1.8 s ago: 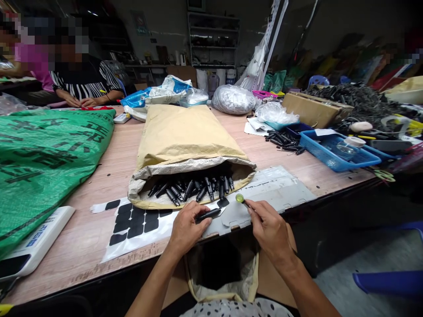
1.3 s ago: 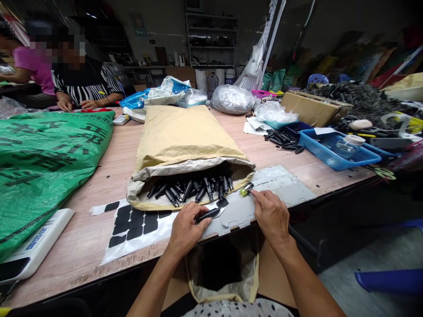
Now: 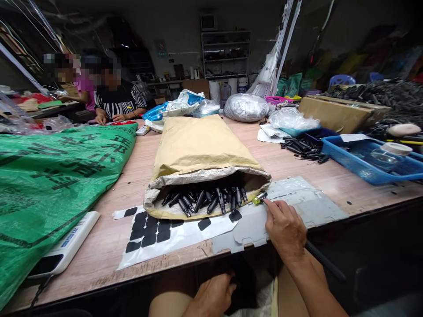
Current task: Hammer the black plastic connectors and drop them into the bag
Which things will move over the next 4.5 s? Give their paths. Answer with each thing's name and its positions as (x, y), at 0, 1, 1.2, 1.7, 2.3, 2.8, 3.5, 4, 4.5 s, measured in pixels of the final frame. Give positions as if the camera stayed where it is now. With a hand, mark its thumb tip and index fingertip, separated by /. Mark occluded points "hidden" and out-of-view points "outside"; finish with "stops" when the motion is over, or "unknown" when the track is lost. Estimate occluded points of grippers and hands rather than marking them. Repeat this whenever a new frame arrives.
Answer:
small mallet with yellow-green head and black handle: (260, 198) (260, 199) (260, 198) (260, 199) (261, 198) (261, 198) (222, 221) (241, 212) (262, 197)
black plastic connector: (200, 201) (200, 201) (200, 201) (199, 201) (220, 219) (218, 222) (212, 224) (218, 223) (219, 225)
left hand: (232, 290)/(236, 277) (240, 290)/(247, 284) (230, 249)/(236, 248) (201, 204)/(200, 202) (219, 223)/(221, 218) (218, 224)/(220, 220) (219, 226)/(222, 223) (220, 226)/(221, 222) (222, 229)/(222, 225)
right hand: (272, 209)/(265, 200) (272, 209)/(265, 200) (272, 209)/(266, 200) (272, 208)/(266, 200) (272, 208)/(266, 200) (273, 208)/(268, 199) (238, 232)/(226, 220) (254, 224)/(244, 214) (272, 206)/(266, 199)

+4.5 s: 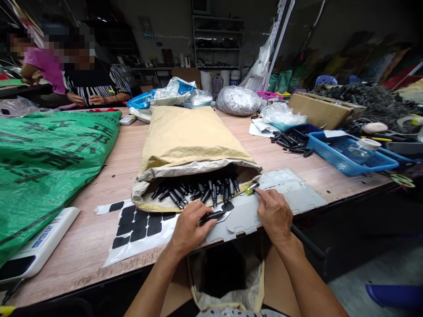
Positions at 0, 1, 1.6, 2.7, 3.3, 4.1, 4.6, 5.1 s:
small mallet with yellow-green head and black handle: (252, 188) (252, 188) (253, 188) (220, 214) (249, 183) (245, 184) (244, 183) (248, 182)
black plastic connector: (206, 196) (205, 198) (217, 218) (208, 218) (215, 220) hidden hidden hidden
black plastic connector: hidden hidden (213, 195) (213, 195) (213, 195) (213, 195) (210, 197) (213, 215)
left hand: (214, 220)/(214, 216) (206, 200)/(204, 198) (213, 222)/(214, 217) (212, 221)/(213, 216) (212, 224)/(213, 219) (234, 254)/(232, 257) (211, 202)/(207, 205) (213, 218)/(213, 214)
right hand: (262, 197)/(256, 190) (262, 197)/(256, 190) (263, 197)/(258, 187) (234, 223)/(223, 213) (258, 189)/(253, 183) (254, 191)/(249, 185) (253, 191)/(249, 185) (256, 191)/(251, 181)

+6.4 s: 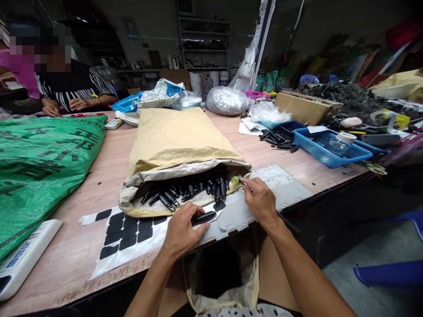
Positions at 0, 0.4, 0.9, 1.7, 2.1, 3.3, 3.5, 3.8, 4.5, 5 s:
small mallet with yellow-green head and black handle: (237, 180) (235, 183) (236, 182) (235, 182) (235, 183) (205, 212) (212, 206) (219, 202) (236, 182) (236, 182)
black plastic connector: (204, 218) (218, 234) hidden hidden hidden hidden hidden hidden hidden hidden
black plastic connector: hidden hidden hidden (187, 193) (207, 215) (197, 216) (203, 215) (205, 215) (205, 216) (236, 274)
left hand: (206, 222)/(204, 215) (222, 238)/(220, 234) (225, 280)/(227, 268) (192, 198)/(187, 203) (207, 218)/(204, 216) (205, 218)/(202, 217) (205, 218)/(202, 216) (205, 219)/(202, 216) (206, 218)/(204, 214) (232, 279)/(234, 275)
right hand: (247, 187)/(241, 180) (243, 189)/(239, 182) (243, 189)/(240, 182) (243, 189)/(240, 183) (242, 189)/(241, 184) (218, 219)/(208, 210) (221, 217)/(212, 207) (229, 210)/(221, 200) (243, 189)/(241, 181) (242, 189)/(241, 182)

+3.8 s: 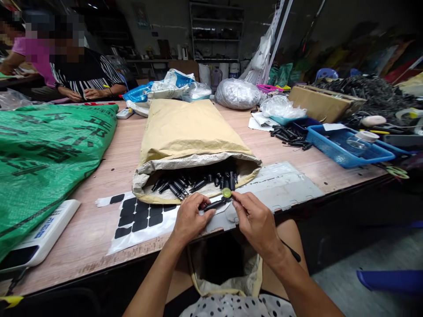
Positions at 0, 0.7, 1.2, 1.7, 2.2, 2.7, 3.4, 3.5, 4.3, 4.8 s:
small mallet with yellow-green head and black handle: (228, 194) (245, 176) (245, 176) (245, 176) (245, 175) (245, 175) (252, 172) (243, 177) (217, 198) (219, 200)
black plastic connector: (213, 205) (213, 206) (242, 263) hidden hidden hidden hidden hidden hidden hidden
black plastic connector: (198, 186) (198, 186) (198, 186) (198, 186) (200, 186) (211, 204) (210, 205) stops
left hand: (213, 209)/(210, 207) (214, 209)/(212, 205) (238, 267)/(239, 264) (237, 253)/(239, 253) (201, 189)/(198, 187) (213, 206)/(212, 202) stops
right hand: (238, 202)/(231, 192) (252, 183)/(250, 176) (251, 183)/(250, 176) (251, 183)/(250, 177) (252, 183)/(250, 177) (251, 183)/(250, 177) (255, 183)/(247, 179) (249, 189)/(240, 184) (226, 210)/(217, 199) (231, 208)/(222, 199)

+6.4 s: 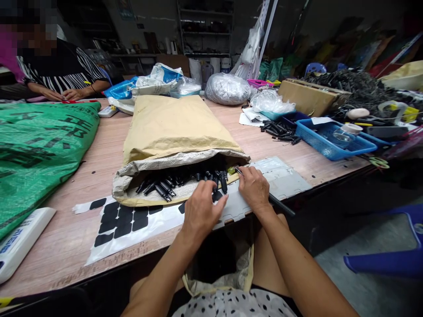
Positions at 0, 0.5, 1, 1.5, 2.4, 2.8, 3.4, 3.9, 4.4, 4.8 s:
small mallet with yellow-green head and black handle: (235, 169) (234, 169) (235, 169) (203, 199) (235, 169) (236, 169) (235, 169) (235, 169) (236, 168) (208, 193)
black plastic connector: (215, 185) (205, 199) (204, 203) (196, 206) (202, 204) (238, 261) hidden hidden hidden hidden
black plastic connector: hidden hidden (224, 182) (224, 182) (224, 182) (224, 182) (224, 182) (223, 186) (205, 203) (202, 204)
left hand: (224, 197)/(219, 192) (202, 203)/(202, 200) (200, 208)/(201, 203) (200, 208)/(202, 203) (202, 206)/(202, 202) (230, 261)/(233, 258) (240, 252)/(241, 254) (222, 193)/(219, 192) (204, 206)/(202, 202) (203, 207)/(202, 203)
right hand: (241, 175)/(239, 169) (242, 175)/(239, 169) (240, 180)/(234, 171) (216, 207)/(205, 198) (244, 175)/(239, 168) (243, 175)/(240, 169) (243, 175)/(240, 169) (243, 175)/(240, 168) (245, 174)/(240, 167) (218, 201)/(208, 193)

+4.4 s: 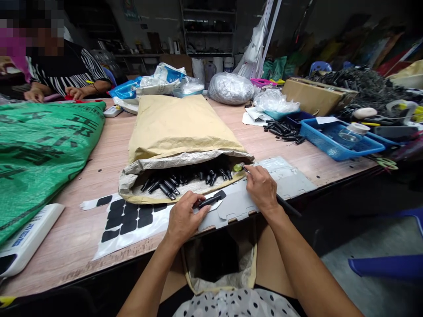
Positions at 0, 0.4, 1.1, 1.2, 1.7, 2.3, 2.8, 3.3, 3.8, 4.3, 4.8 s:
small mallet with yellow-green head and black handle: (240, 167) (213, 191) (221, 188) (231, 180) (238, 173) (239, 172) (239, 173) (239, 173) (241, 169) (207, 198) (231, 177)
left hand: (208, 205)/(206, 200) (206, 206)/(205, 201) (206, 207)/(205, 201) (207, 207)/(205, 201) (215, 214)/(213, 210) (238, 277)/(240, 262) (167, 186)/(161, 196) (199, 199)/(196, 196) (207, 204)/(206, 199) stops
right hand: (249, 174)/(244, 166) (222, 200)/(212, 191) (233, 196)/(224, 187) (241, 187)/(235, 178) (247, 179)/(244, 172) (247, 179)/(244, 172) (247, 179)/(244, 172) (247, 179)/(244, 172) (250, 178)/(244, 169) (221, 205)/(210, 197) (240, 187)/(233, 179)

